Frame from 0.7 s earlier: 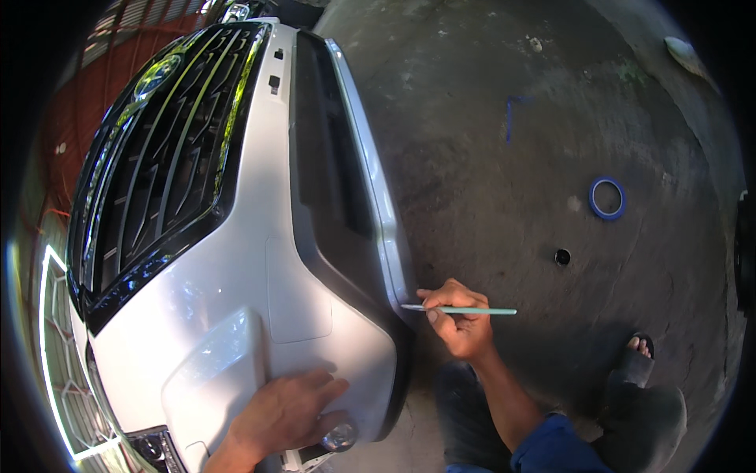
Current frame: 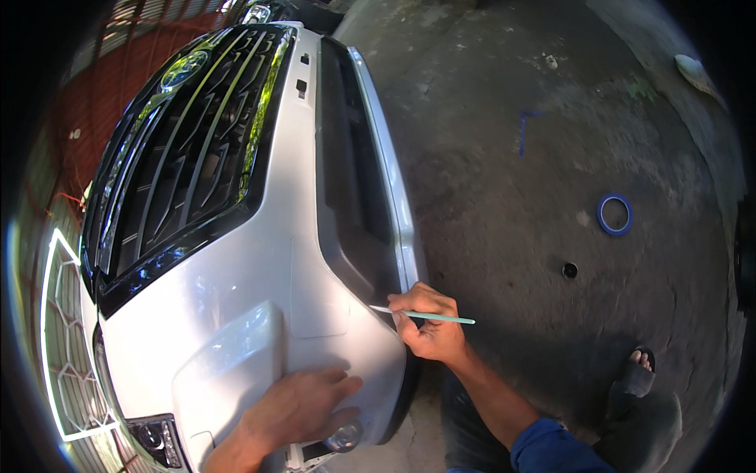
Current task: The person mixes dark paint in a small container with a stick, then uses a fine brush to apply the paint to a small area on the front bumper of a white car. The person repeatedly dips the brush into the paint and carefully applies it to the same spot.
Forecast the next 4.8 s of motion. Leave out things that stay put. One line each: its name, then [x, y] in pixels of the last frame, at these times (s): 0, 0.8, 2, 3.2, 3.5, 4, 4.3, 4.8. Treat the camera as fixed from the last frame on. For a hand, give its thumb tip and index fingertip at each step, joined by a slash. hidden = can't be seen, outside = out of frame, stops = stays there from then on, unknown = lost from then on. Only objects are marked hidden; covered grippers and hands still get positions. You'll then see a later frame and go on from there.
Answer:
fine paintbrush with mint-green handle: [424, 316] [440, 300] [590, 301] [575, 294] [595, 292] [528, 317] [464, 343] [448, 346]
right hand: [401, 312]/[395, 306] [414, 302]/[407, 299] [581, 297]/[582, 292] [571, 290]/[574, 279] [587, 286]/[587, 282] [511, 314]/[514, 313] [442, 340]/[437, 335] [427, 337]/[422, 333]

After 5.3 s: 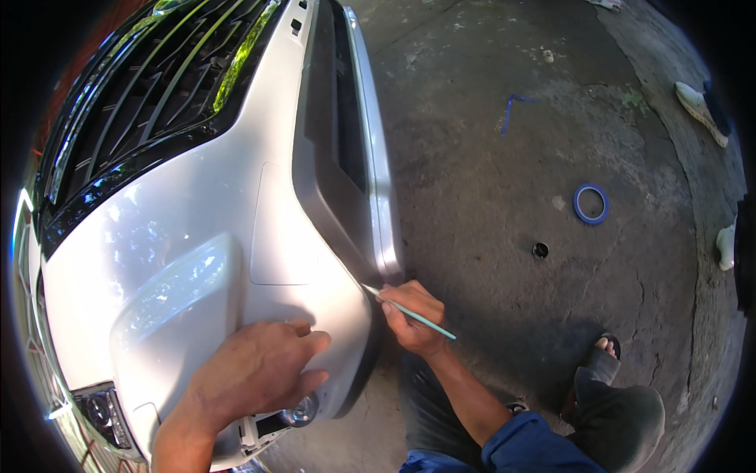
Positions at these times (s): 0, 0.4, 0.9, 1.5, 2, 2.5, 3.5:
fine paintbrush with mint-green handle: [410, 312] [408, 313] [413, 316] [409, 309] [409, 306] [410, 304] [399, 279]
right hand: [388, 302]/[384, 294] [386, 303]/[384, 295] [391, 306]/[387, 297] [385, 298]/[382, 291] [386, 293]/[383, 286] [386, 293]/[382, 286] [370, 269]/[365, 261]

